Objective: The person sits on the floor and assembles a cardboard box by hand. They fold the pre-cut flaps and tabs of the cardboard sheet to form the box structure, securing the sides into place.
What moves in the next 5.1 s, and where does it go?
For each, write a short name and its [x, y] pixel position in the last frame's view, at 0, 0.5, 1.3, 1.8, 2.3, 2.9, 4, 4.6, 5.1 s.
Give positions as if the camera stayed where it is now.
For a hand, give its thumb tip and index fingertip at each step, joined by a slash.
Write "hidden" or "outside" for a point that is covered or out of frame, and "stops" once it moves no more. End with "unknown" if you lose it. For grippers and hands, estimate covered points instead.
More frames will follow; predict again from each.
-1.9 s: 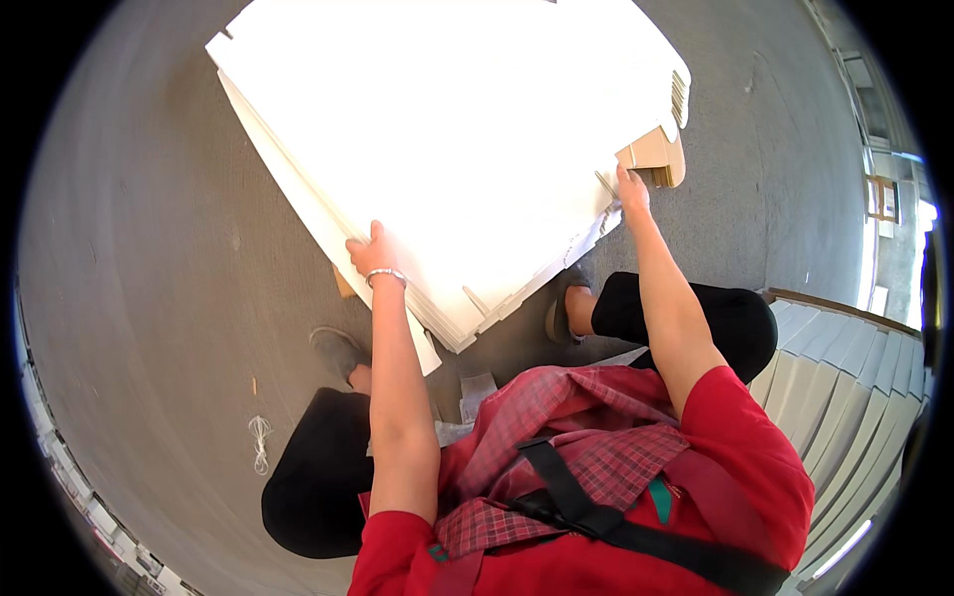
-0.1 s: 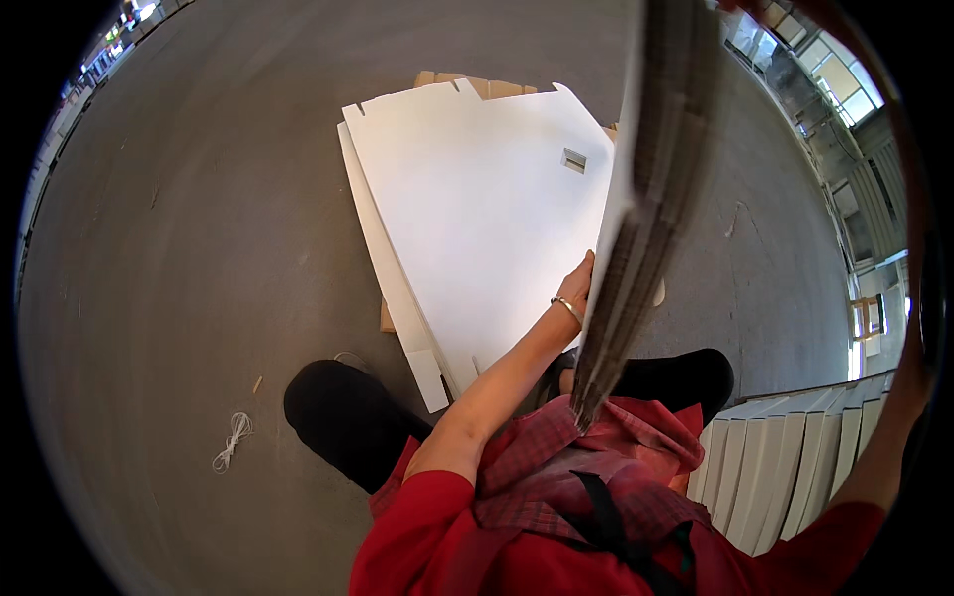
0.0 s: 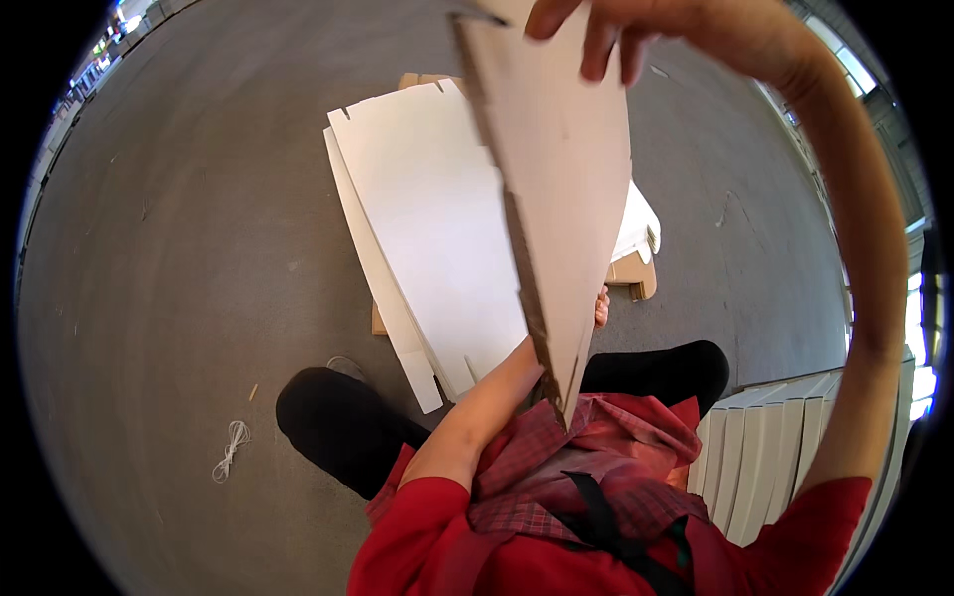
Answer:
brown and white cardboard box blank: [559, 186] [494, 190] [485, 193] [480, 224] [450, 218] [428, 222] [435, 203] [414, 202] [440, 216]
bundle of flat cardboard blanks: [529, 223] [494, 195] [484, 196] [480, 227] [449, 221] [428, 226] hidden hidden hidden
left hand: [583, 278]/[603, 285] [520, 310]/[519, 315] [388, 188]/[370, 176] [389, 215]/[365, 204] [389, 292]/[361, 293] [397, 302]/[381, 294] [272, 211]/[288, 202] [323, 251]/[324, 238] [396, 269]/[387, 261]
right hand: [552, 15]/outside [605, 296]/[612, 276] [539, 284]/[531, 306] [551, 281]/[555, 292] [552, 248]/[566, 246] [554, 265]/[568, 254] [562, 233]/[561, 215] [581, 205]/[572, 215] [568, 273]/[583, 267]

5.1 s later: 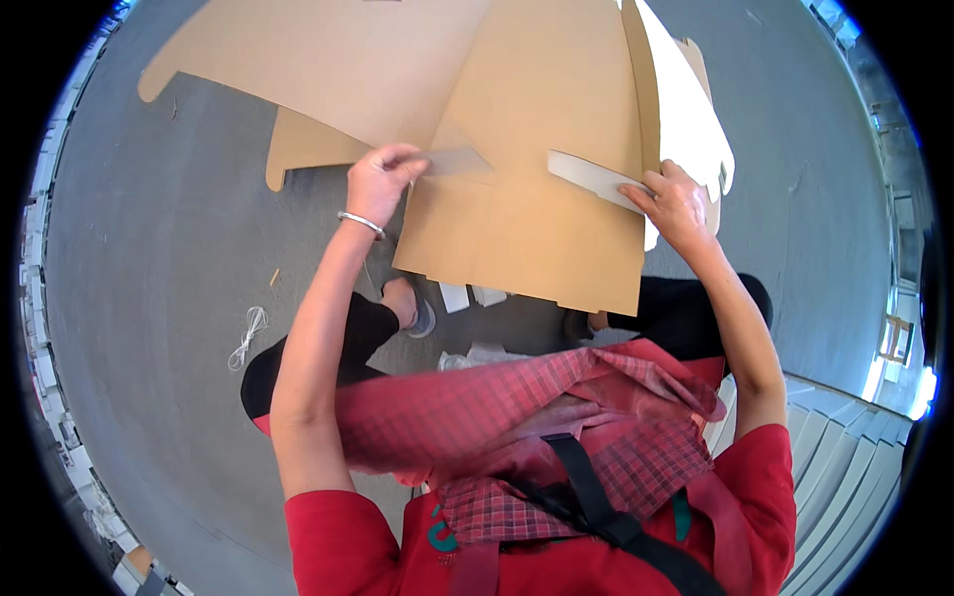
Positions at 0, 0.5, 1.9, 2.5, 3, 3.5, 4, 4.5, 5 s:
brown and white cardboard box blank: [477, 104] [485, 122] [380, 111] [382, 115] [381, 94] [374, 82] [387, 97] stops
left hand: [420, 161]/[412, 152] [469, 192]/[455, 184] [362, 183]/[352, 180] [359, 159]/[356, 160] [292, 117]/[293, 134] [312, 139]/[312, 149] [367, 177]/[380, 191] [387, 174]/[384, 202] [386, 176]/[385, 199]
right hand: [624, 192]/[643, 189] [618, 158]/[638, 155] [502, 209]/[484, 176] [519, 167]/[509, 150] [511, 153]/[475, 123] [476, 162]/[483, 109] [542, 153]/[545, 169] [482, 181]/[468, 148] [427, 170]/[437, 152]

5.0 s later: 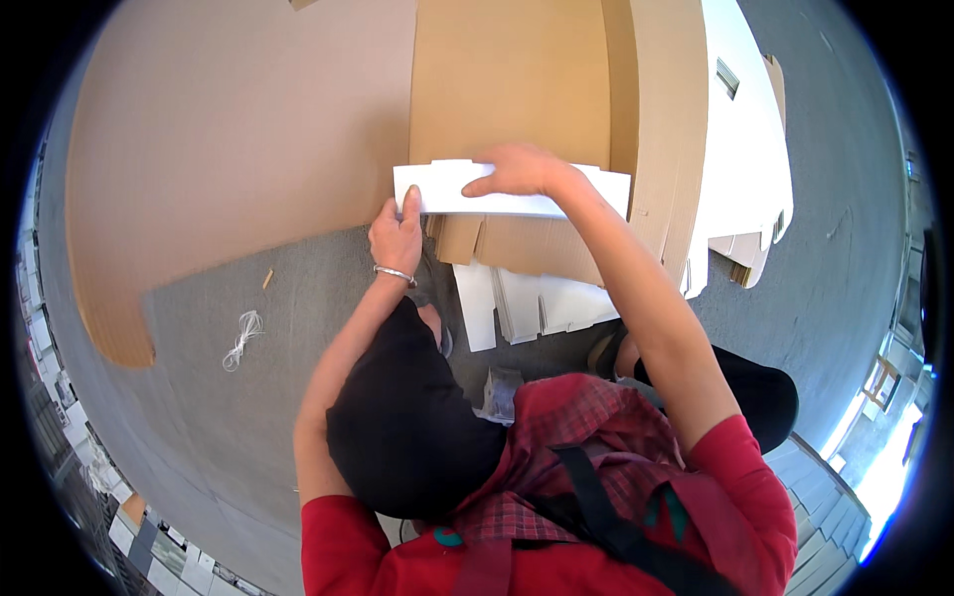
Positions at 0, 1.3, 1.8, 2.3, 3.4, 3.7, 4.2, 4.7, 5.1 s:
brown and white cardboard box blank: [432, 89] [438, 125] [431, 92] [450, 64] [503, 112] [512, 146] [483, 148] [466, 118] [436, 102]
left hand: [415, 191]/[411, 212] [439, 255]/[453, 252] [464, 260]/[472, 259] [293, 187]/[298, 180] [436, 311]/[432, 300] [427, 331]/[423, 312] [364, 282]/[365, 248] [380, 310]/[385, 292] [368, 227]/[370, 211]
right hand: [471, 198]/[484, 165] [547, 262]/[533, 257] [546, 273]/[545, 262] [589, 190]/[586, 181] [625, 165]/[627, 158] [597, 177]/[584, 171] [574, 160]/[584, 131] [559, 154]/[563, 134] [499, 166]/[508, 150]

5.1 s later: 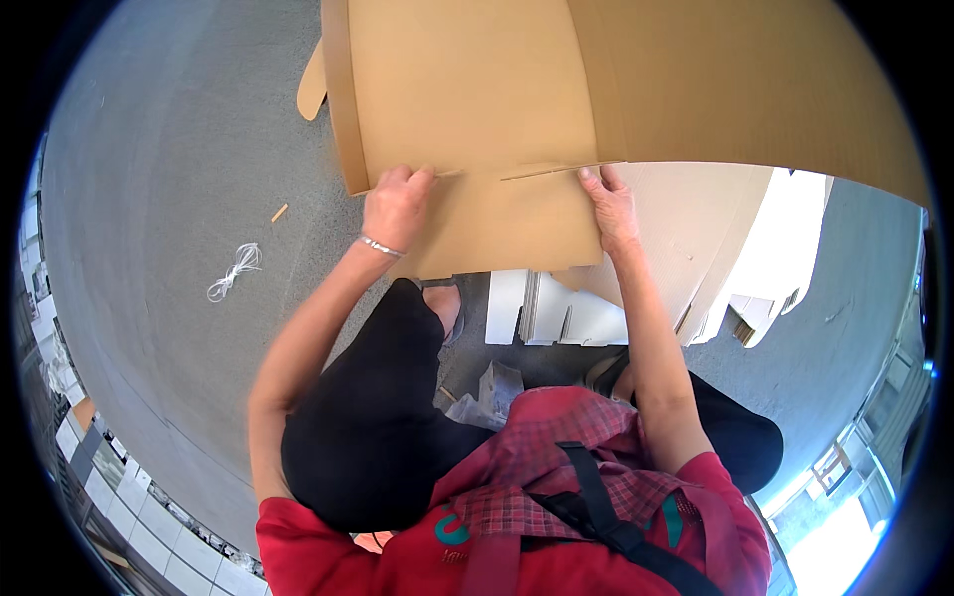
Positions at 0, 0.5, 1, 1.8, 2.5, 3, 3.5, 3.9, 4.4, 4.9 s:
brown and white cardboard box blank: [537, 82] [545, 74] [547, 72] [580, 117] [591, 127] [587, 127] [594, 122] [593, 125] [592, 125] [594, 137]
left hand: [421, 188]/[429, 172] [477, 265]/[479, 192] [438, 233]/[485, 194] [557, 318]/[571, 267] [527, 275]/[574, 246] [532, 262]/[569, 250] [502, 265]/[515, 264] [495, 285]/[514, 268] [501, 289]/[515, 274] [492, 285]/[504, 274]
right hand: [579, 169]/[586, 154] [584, 173]/[587, 165] [609, 174]/[616, 146] [671, 248]/[691, 214] [659, 223]/[682, 211] [658, 217]/[679, 216] [651, 205]/[680, 212] [636, 266]/[660, 245] [629, 266]/[604, 248] [593, 267]/[588, 253]

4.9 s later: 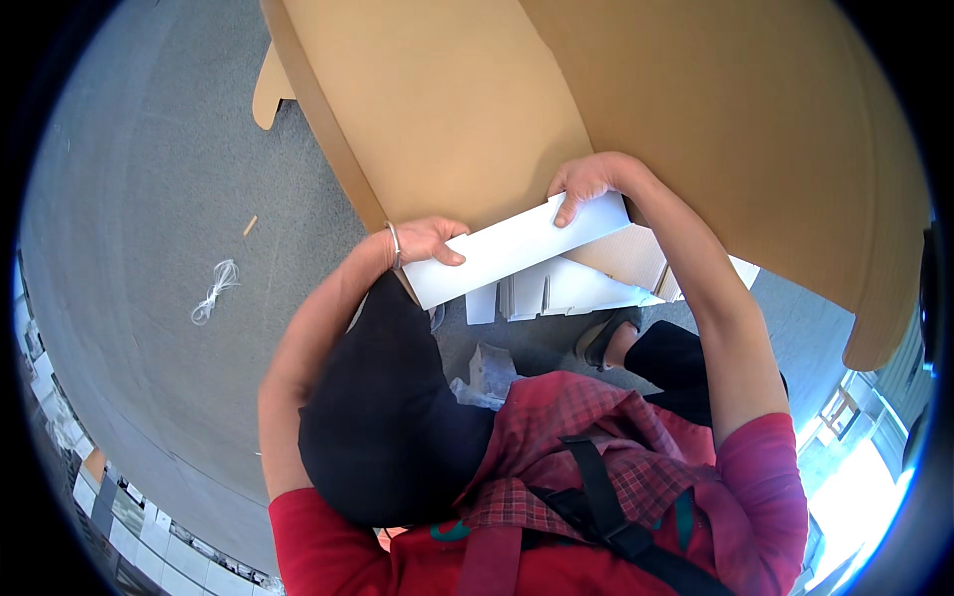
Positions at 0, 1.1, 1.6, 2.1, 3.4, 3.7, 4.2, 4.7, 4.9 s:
brown and white cardboard box blank: [544, 104] [558, 112] [562, 98] [597, 79] [567, 92] [573, 91] [596, 101] [606, 113] [617, 148]
bundle of white string: [215, 292] [215, 292] [215, 292] [215, 292] [217, 303] [335, 427] [282, 422] [126, 387] hidden
left hand: [463, 266]/[473, 253] [481, 266]/[477, 255] [475, 303]/[498, 287] [473, 261]/[494, 235] [249, 279]/[234, 269] [317, 378]/[305, 371] [380, 439]/[379, 435] [90, 440]/[88, 408] unknown
right hand: [561, 233]/[554, 220] [536, 273]/[529, 261] [536, 286]/[522, 275] [546, 260]/[545, 230] [478, 292]/[452, 264] [477, 289]/[451, 272] [473, 280]/[453, 267] [521, 294]/[517, 285] [531, 299]/[526, 291]

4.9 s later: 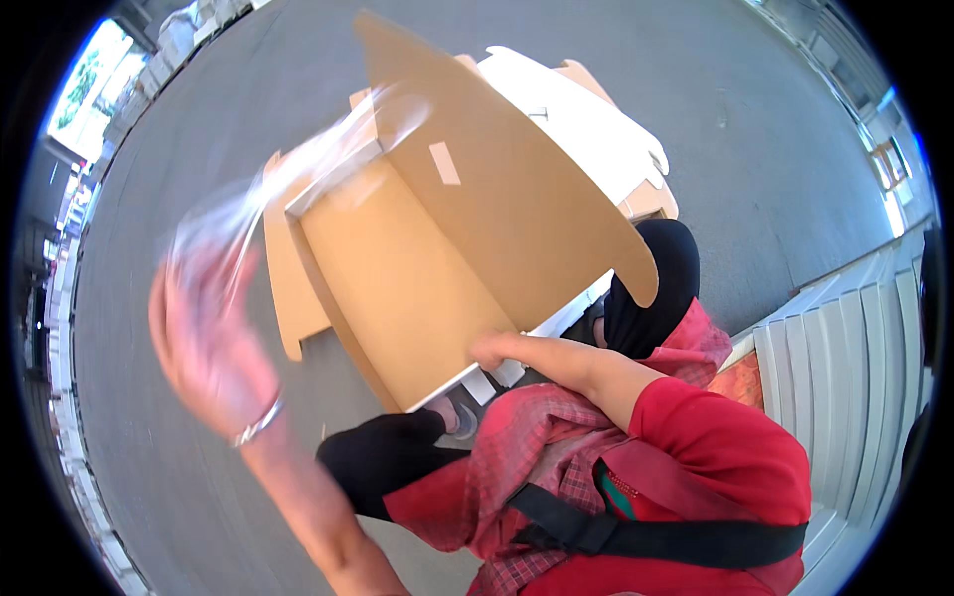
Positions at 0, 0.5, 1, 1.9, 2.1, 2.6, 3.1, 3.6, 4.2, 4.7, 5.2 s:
brown and white cardboard box blank: [447, 238] [430, 257] [355, 286] [260, 509] [262, 475] [279, 462] [277, 468] [303, 479] [323, 542] [307, 529] [307, 529]
brown and white cardboard box blank: [291, 276] [291, 276] [291, 276] [389, 229] [396, 227] [389, 232] [366, 232] [377, 233] [324, 247] [309, 265] [321, 231]
bundle of white string: [283, 176] [720, 228] stops
left hand: [174, 286]/[178, 245] [400, 291]/[386, 275] [354, 396]/[335, 383] [343, 478]/[336, 486] [336, 452]/[331, 457] [376, 423]/[371, 425] [407, 419]/[405, 424] [420, 495]/[412, 497] [380, 465]/[377, 479] [314, 363]/[298, 365] [277, 289]/[271, 278]
right hand: [489, 361]/[487, 361] [482, 354]/[472, 358] [393, 338]/[388, 341] [541, 245]/[555, 225] [549, 247]/[564, 225] [524, 235]/[534, 238] [502, 248]/[514, 250] [514, 240]/[514, 244] [408, 313]/[408, 311] [401, 300]/[399, 298] [515, 196]/[513, 159]

